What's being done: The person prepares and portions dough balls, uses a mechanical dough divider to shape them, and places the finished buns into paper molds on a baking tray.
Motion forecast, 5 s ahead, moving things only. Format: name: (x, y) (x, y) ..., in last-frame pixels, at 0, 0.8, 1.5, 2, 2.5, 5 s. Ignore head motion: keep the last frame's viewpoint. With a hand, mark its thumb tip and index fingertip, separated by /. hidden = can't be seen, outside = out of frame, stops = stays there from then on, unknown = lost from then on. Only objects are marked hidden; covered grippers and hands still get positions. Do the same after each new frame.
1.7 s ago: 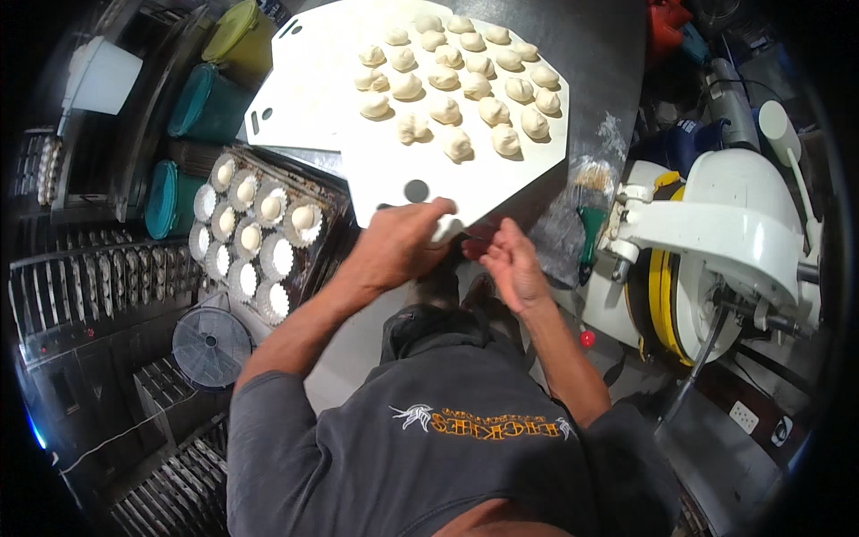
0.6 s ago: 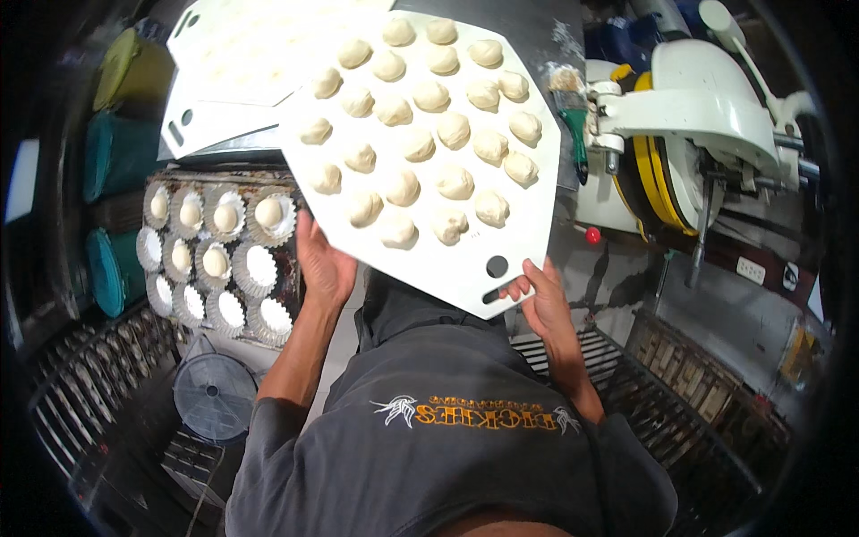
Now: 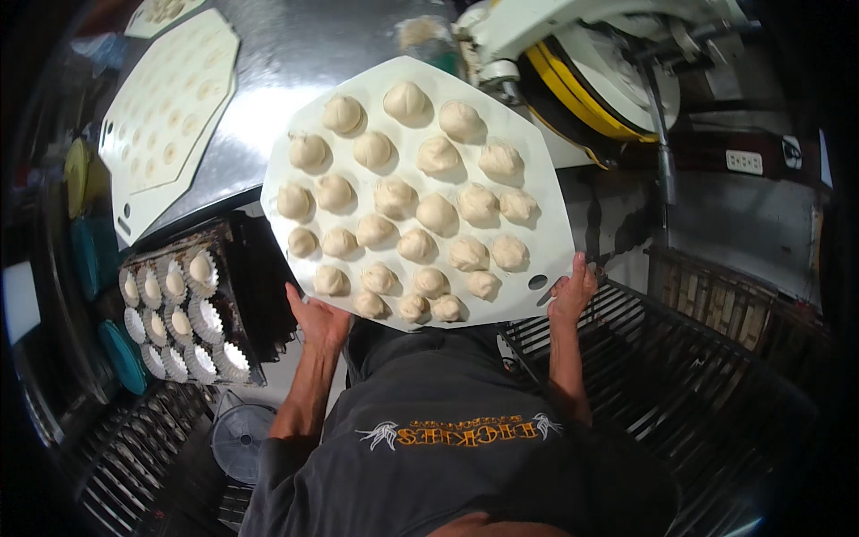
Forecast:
white octagonal dough board: (409, 199) (587, 212) (594, 143) (594, 145) (592, 145) (589, 151)
left hand: (289, 278)/(325, 256) (491, 176)/(507, 175) (507, 93)/(502, 107) (506, 93)/(497, 104) (507, 95)/(503, 104) outside
right hand: (582, 254)/(565, 262) (633, 282)/(622, 281) (621, 167)/(618, 169) (614, 172)/(613, 172) (617, 171)/(610, 171) (759, 444)/(770, 422)

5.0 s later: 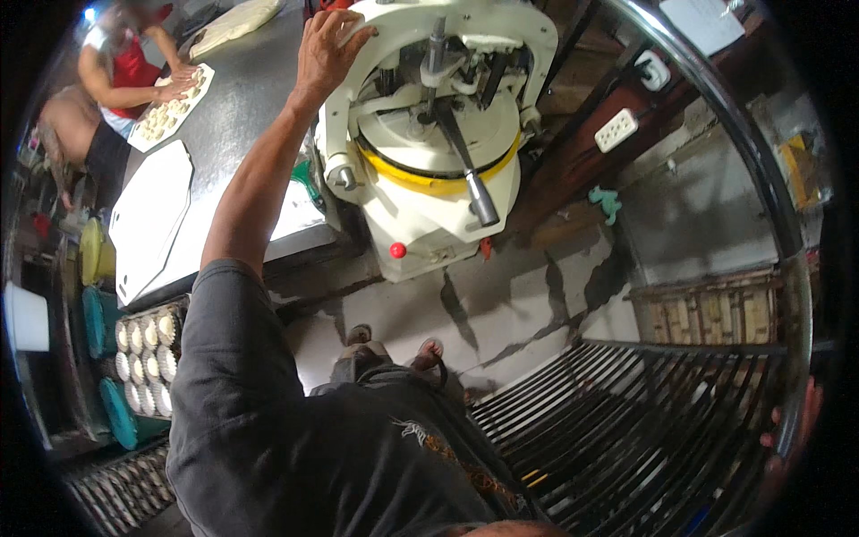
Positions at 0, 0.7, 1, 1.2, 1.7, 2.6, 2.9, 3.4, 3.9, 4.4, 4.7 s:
long curved chrome press lever: (765, 168) (697, 219) (607, 209) (581, 211) (557, 216) (672, 183) (671, 179) (658, 166) (656, 163) (658, 166) (658, 178)
short metal lever with grey grip: (468, 172) (490, 159) (488, 164) (484, 160) stops
lever with red ball knob: (397, 250) hidden hidden hidden (395, 252) (347, 288) stops
left hand: (371, 40)/(361, 25) (550, 210)/(542, 202) (549, 215)/(542, 208) (544, 218)/(538, 207) (402, 263)/(399, 262) (360, 293)/(357, 288) stops
right hand: (768, 445)/(783, 406) (650, 429)/(667, 408) (575, 383)/(585, 388) (559, 369)/(568, 372) (552, 371)/(559, 374) (568, 384)/(569, 376) (569, 386)/(573, 380) (569, 380)/(576, 374) stops

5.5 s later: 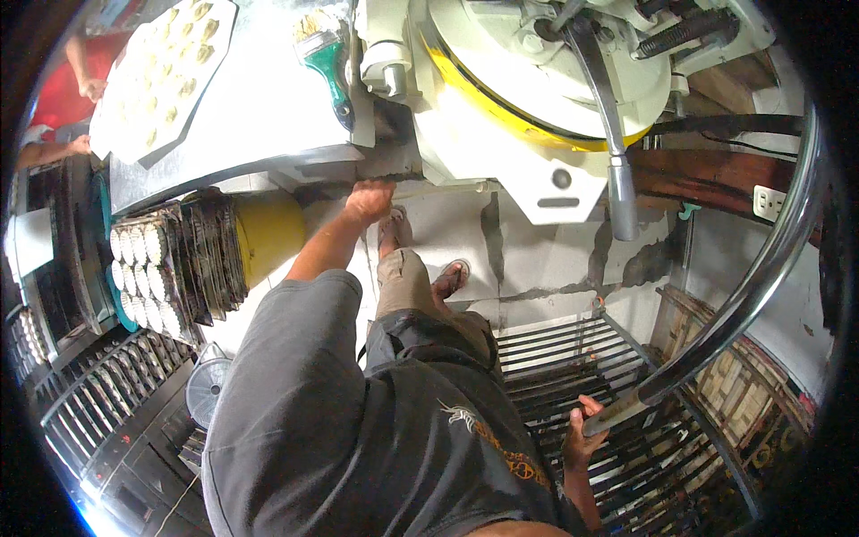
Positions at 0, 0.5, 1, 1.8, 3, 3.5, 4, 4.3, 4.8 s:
long curved chrome press lever: (768, 271) (770, 273) (768, 279) (755, 228) hidden hidden hidden hidden hidden
lever with red ball knob: (372, 197) (373, 199) (371, 197) (393, 191) (442, 194) stops
left hand: (385, 202)/(386, 191) (388, 204)/(388, 193) (386, 200)/(387, 191) (423, 189)/(406, 185) (320, 111)/(313, 110) (316, 113)/(309, 112) (316, 107)/(308, 106) (321, 114)/(314, 112) (336, 161)/(330, 150)

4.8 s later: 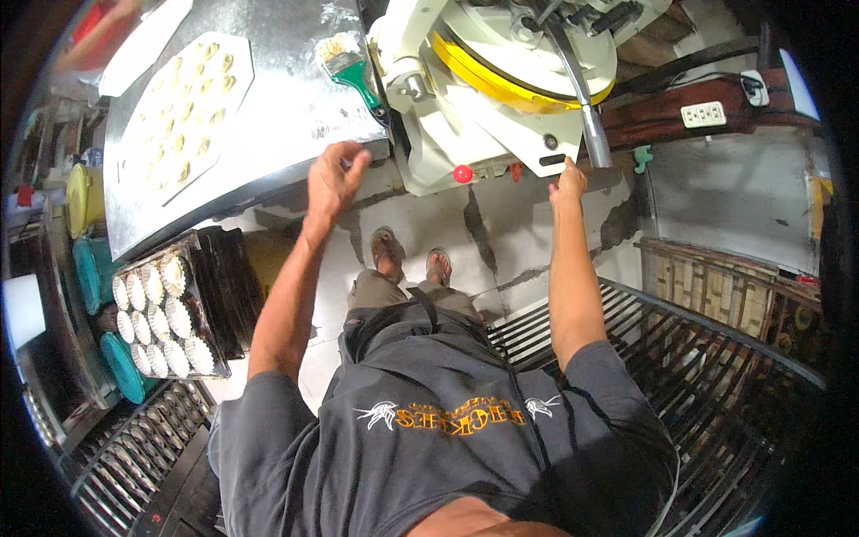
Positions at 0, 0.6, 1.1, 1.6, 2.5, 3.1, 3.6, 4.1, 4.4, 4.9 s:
white octagonal dough board: (517, 128) (524, 170) (494, 225) (357, 240) (327, 217) (320, 215) (311, 195) (332, 200) (336, 202) (330, 205)
white octagonal dough board: (185, 118) (185, 118) (185, 118) (185, 118) (185, 118) (185, 118) (185, 118) (165, 131) (164, 134) (212, 52)
left hand: (369, 158)/(360, 152) (420, 148)/(438, 157) (375, 247)/(400, 232) (256, 320)/(267, 283) (243, 294)/(246, 285) (169, 199)/(157, 192) (148, 197)/(145, 197) (113, 179)/(120, 187) (106, 182)/(113, 178) (157, 104)/(159, 99)
right hand: (571, 156)/(565, 158) (592, 253)/(580, 258) (606, 275)/(591, 276) (524, 195)/(513, 205) (503, 195)/(500, 212) (495, 194)/(491, 213) (488, 177)/(484, 194) (503, 184)/(506, 210) (499, 190)/(498, 211) (490, 194)/(484, 208)

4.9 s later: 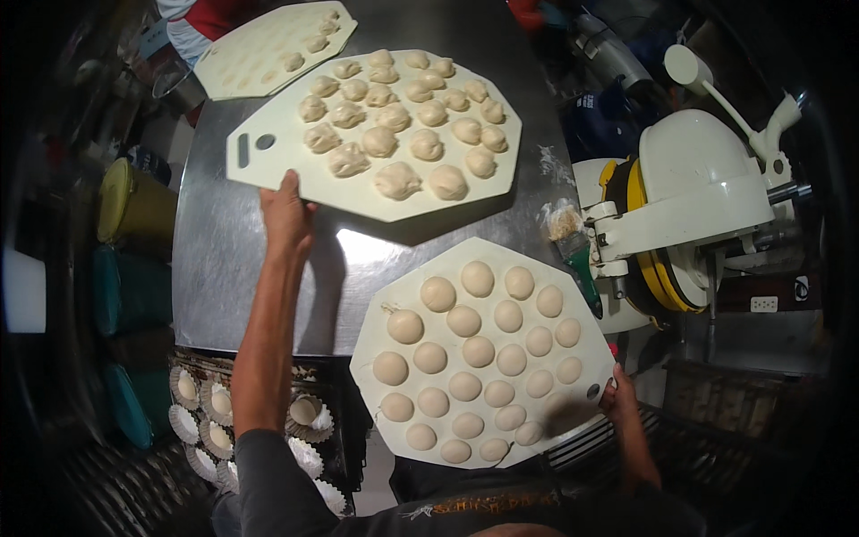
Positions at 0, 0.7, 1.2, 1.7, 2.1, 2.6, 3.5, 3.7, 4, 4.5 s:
white octagonal dough board: (479, 356) (468, 346) (368, 256) (283, 248) stops
white octagonal dough board: (389, 134) (426, 56) stops
round dough ball: hidden hidden hidden hidden hidden hidden hidden hidden (225, 262) (296, 481)
left hand: (293, 168)/(291, 160) (331, 147)/(327, 145) (172, 376)/(183, 355) (243, 390)/(237, 378) (254, 356)/(239, 348) (244, 372)/(231, 367) (228, 245)/(228, 257) (232, 243)/(234, 252) (236, 246)/(233, 247) (298, 468)/(283, 466)
right hand: (617, 364)/(607, 372) (619, 351)/(610, 364) (548, 230)/(542, 248) (439, 202)/(440, 190) (311, 289)/(300, 280) (246, 237)/(241, 230) (206, 201)/(216, 199) (212, 212)/(222, 201) (225, 204)/(226, 195) (207, 267)/(203, 251)

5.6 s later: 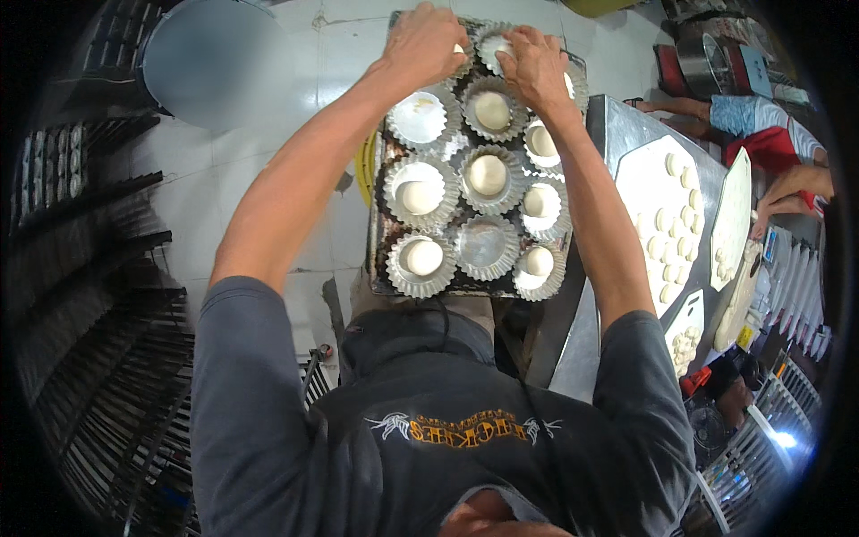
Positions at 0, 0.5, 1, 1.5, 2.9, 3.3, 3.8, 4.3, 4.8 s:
round dough ball: hidden hidden hidden hidden (622, 217) (622, 217) (622, 217) (604, 212) (422, 110)
left hand: (462, 58)/(463, 30) (424, 151)/(418, 78) (427, 150)/(412, 73) (429, 147)/(414, 72) (379, 147)/(341, 88) (354, 169)/(319, 125) (612, 220)/(617, 193) (602, 221)/(609, 196) (423, 116)/(422, 81)
right hand: (507, 52)/(512, 34) (446, 108)/(446, 90) (439, 105)/(462, 69) (440, 97)/(464, 61) (614, 106)/(607, 89) (637, 141)/(630, 131) (672, 242)/(671, 236) (654, 236)/(655, 225) (584, 223)/(589, 208)

